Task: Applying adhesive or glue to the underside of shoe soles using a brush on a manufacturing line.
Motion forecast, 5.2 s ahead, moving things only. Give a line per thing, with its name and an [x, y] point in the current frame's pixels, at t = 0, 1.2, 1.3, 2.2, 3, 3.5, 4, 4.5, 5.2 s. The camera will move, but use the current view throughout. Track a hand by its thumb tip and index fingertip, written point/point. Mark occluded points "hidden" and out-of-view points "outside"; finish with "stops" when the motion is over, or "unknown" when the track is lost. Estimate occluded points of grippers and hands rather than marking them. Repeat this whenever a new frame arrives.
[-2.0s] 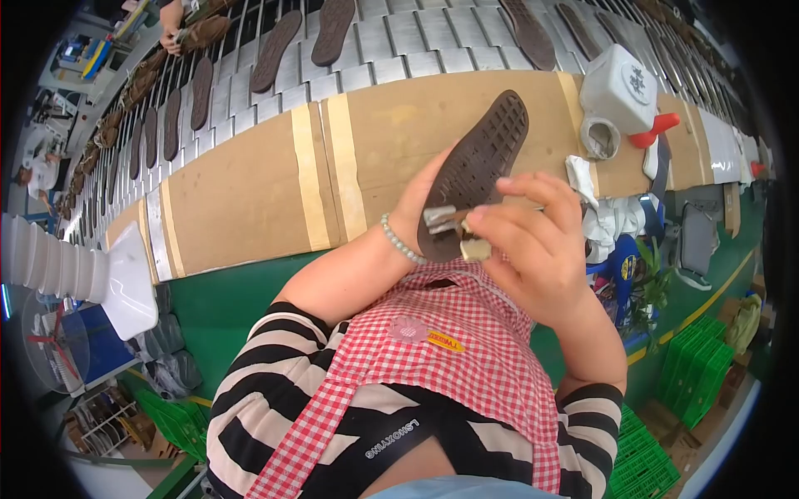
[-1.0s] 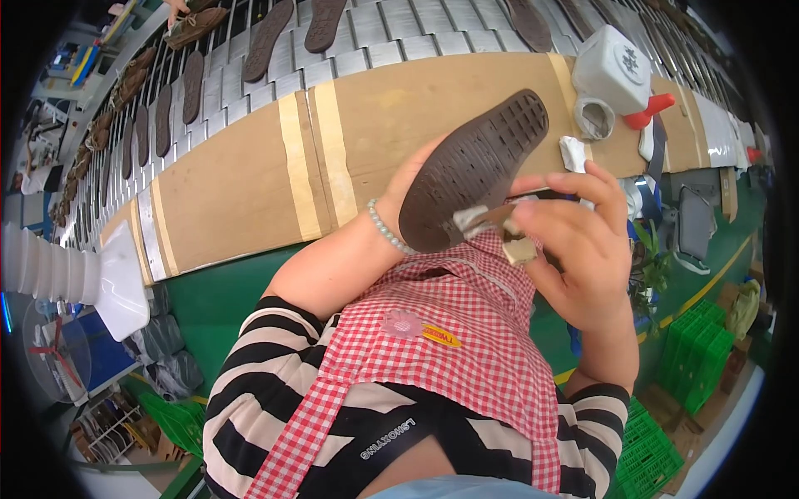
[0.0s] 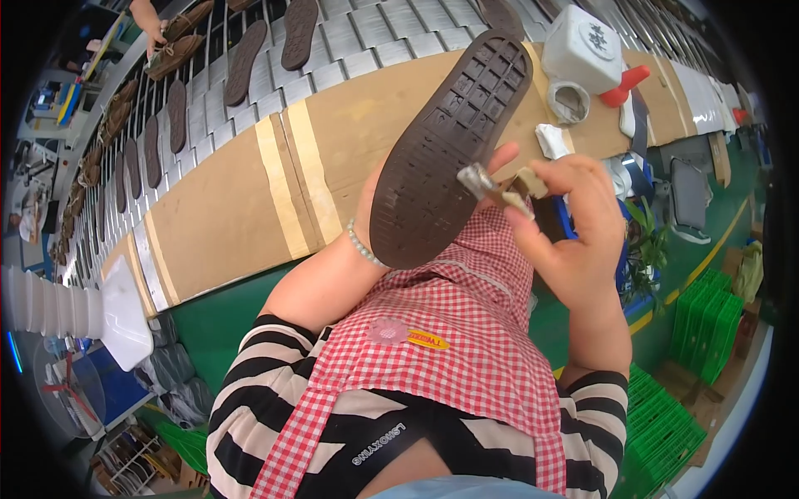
small glue brush: [494, 188] [486, 169] [491, 165] [587, 113] [578, 154] [440, 223] [422, 277] [468, 269] [493, 235]
brown rubber shoe sole: [449, 150] [417, 46] [419, 25] [442, 14] stops
brown rubber shoe sole: [298, 32] [298, 32] [298, 32] [279, 41] [427, 167] [443, 196] [449, 192] [450, 192] [466, 199]
left hand: [412, 131]/[474, 115] [377, 36]/[409, 26] [383, 14]/[409, 6] [266, 53]/[278, 31] [405, 153]/[450, 146] [416, 172]/[469, 175] [439, 166]/[487, 169] [424, 153]/[492, 151] [444, 171]/[503, 164]
right hand: [517, 217]/[533, 175] [504, 195]/[522, 145] [506, 192]/[524, 145] [589, 125]/[598, 101] [597, 180]/[617, 138] [489, 247]/[468, 219] [465, 295]/[440, 286] [488, 295]/[504, 255] [524, 253]/[538, 221]

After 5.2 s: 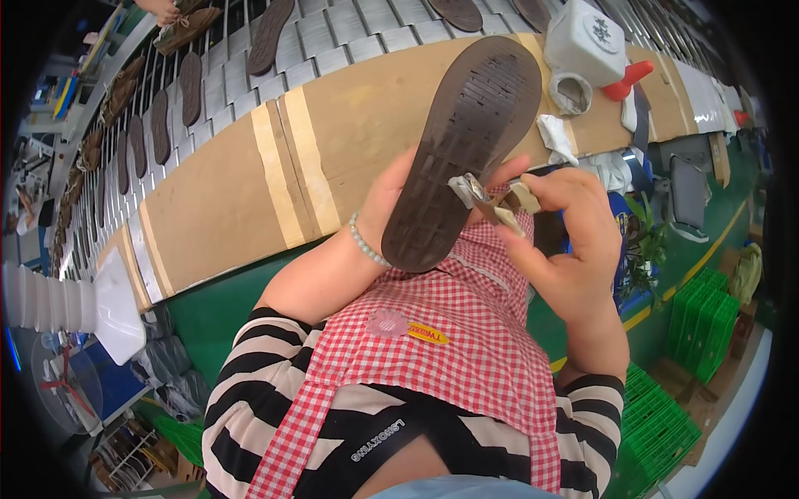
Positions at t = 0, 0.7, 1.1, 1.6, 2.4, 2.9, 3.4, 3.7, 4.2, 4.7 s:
small glue brush: [487, 201] [594, 103] [573, 105] [554, 118] [364, 229] [371, 241] [393, 252] [393, 255] [451, 201] [480, 151]
brown rubber shoe sole: [461, 152] [423, 137] [329, 119] [321, 171] [395, 147] [400, 159] [396, 168] [387, 143] [389, 140] [404, 147]
left hand: [433, 134]/[496, 128] [387, 118]/[447, 110] [266, 95]/[306, 66] [284, 146]/[342, 135] [376, 136]/[425, 130] [378, 142]/[424, 138] [386, 145]/[439, 139] [367, 126]/[435, 123] [364, 136]/[433, 126] [352, 131]/[432, 123]
right hand: [520, 223]/[537, 180] [596, 128]/[614, 104] [578, 117]/[590, 96] [559, 132]/[571, 118] [421, 242]/[400, 208] [422, 265]/[395, 243] [447, 278]/[428, 260] [428, 277]/[435, 226] [473, 227]/[501, 178] [500, 186]/[523, 134]

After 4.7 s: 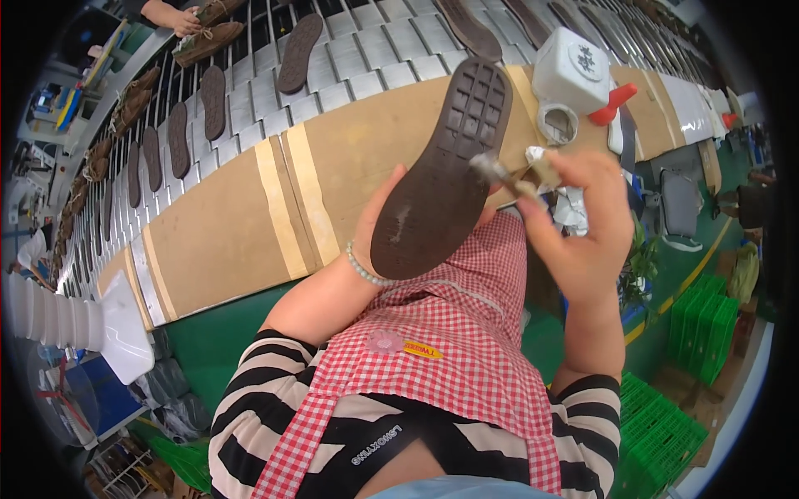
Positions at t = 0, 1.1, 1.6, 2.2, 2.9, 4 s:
small glue brush: [507, 176] [492, 163] [557, 162] [563, 190] [541, 197] [514, 175]
brown rubber shoe sole: [471, 29] [471, 29] [480, 18] outside [450, 21] [486, 12]
brown rubber shoe sole: [443, 171] [399, 18] stops
left hand: [398, 156]/[467, 148] [406, 20]/[380, 27] [443, 29]/[407, 9] [433, 6]/outside [423, 28]/[427, 17] [303, 74]/[290, 61]
right hand: [524, 205]/[543, 161] [499, 186]/[517, 145] [558, 184]/[576, 154] [569, 209]/[589, 179] [546, 218]/[566, 180] [516, 202]/[538, 159]

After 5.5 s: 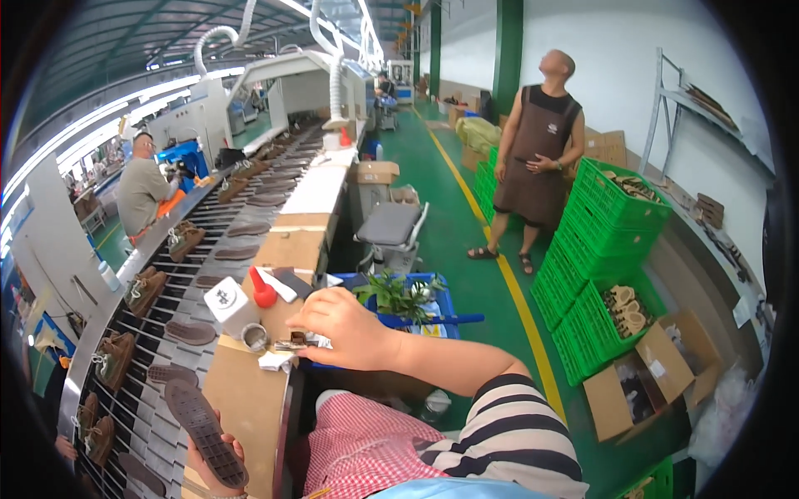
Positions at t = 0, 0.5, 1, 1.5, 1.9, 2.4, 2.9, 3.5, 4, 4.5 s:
small glue brush: [295, 341] [282, 359] [268, 322] [265, 329] [263, 319] [263, 328] [262, 329] [245, 362] [237, 420] [258, 454]
left hand: [187, 429]/[208, 411] [205, 450]/[212, 423] [209, 447]/[214, 422] [209, 454]/[216, 428] [212, 454]/[217, 428] [213, 453]/[218, 429] [209, 450]/[214, 429] [229, 431]/[239, 407] [237, 435]/[252, 412] [237, 433]/[250, 418]
right hand: [306, 349]/[291, 324] [292, 367]/[279, 348] [277, 320]/[264, 305] [271, 330]/[259, 318] [273, 321]/[263, 312] [268, 330]/[260, 318] [267, 328]/[264, 312] [260, 362]/[237, 336] [261, 408]/[229, 405] [282, 443]/[251, 443]

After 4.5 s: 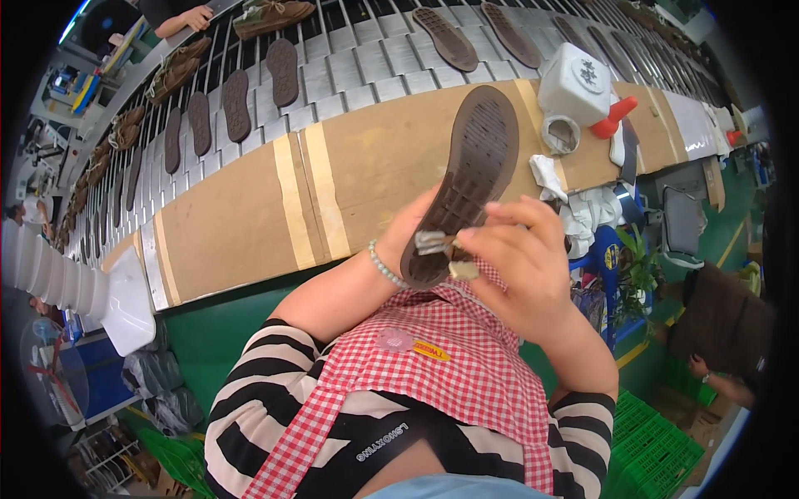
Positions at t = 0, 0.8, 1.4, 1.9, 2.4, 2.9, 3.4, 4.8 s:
small glue brush: [447, 247] [446, 273] [472, 248] [509, 209] [542, 187] [571, 199] [609, 160] [433, 197]
brown rubber shoe sole: [463, 186] [466, 201] [452, 180] [460, 181] [450, 197] [369, 142] [383, 170] [439, 176]
left hand: [444, 178]/[480, 189] [457, 188]/[498, 194] [437, 157]/[487, 156] [448, 172]/[492, 168] [429, 193]/[479, 189] [329, 104]/[359, 83] [344, 148]/[396, 138] [417, 158]/[465, 153]
right hand: [481, 270]/[465, 240] [487, 300]/[464, 284] [494, 271]/[508, 229] [529, 232]/[545, 194] [543, 204]/[566, 170] [566, 216]/[590, 184] [607, 173]/[621, 152] [470, 228]/[457, 187]

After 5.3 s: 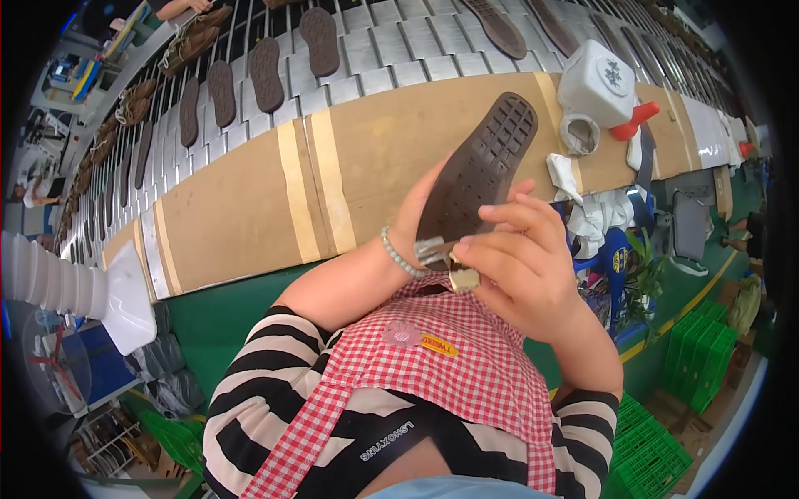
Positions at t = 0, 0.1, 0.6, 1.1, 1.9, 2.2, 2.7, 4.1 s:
small glue brush: [446, 256] [446, 255] [450, 255] [469, 258] [520, 207] [498, 218] [502, 187] [537, 185]
brown rubber shoe sole: [474, 181] [475, 181] [480, 190] [471, 169] [474, 180] [468, 174] [486, 197] [450, 37]
left hand: [462, 154]/[511, 158] [455, 152]/[505, 152] [462, 157]/[507, 158] [447, 137]/[504, 135] [456, 161]/[507, 156] [450, 150]/[502, 144] [472, 178]/[520, 176] [390, 22]/[369, 10]
right hand: [483, 272]/[471, 246] [482, 273]/[469, 248] [490, 273]/[476, 256] [499, 278]/[512, 233] [534, 237]/[553, 198] [529, 244]/[536, 210] [518, 218]/[529, 172] [544, 209]/[558, 171]

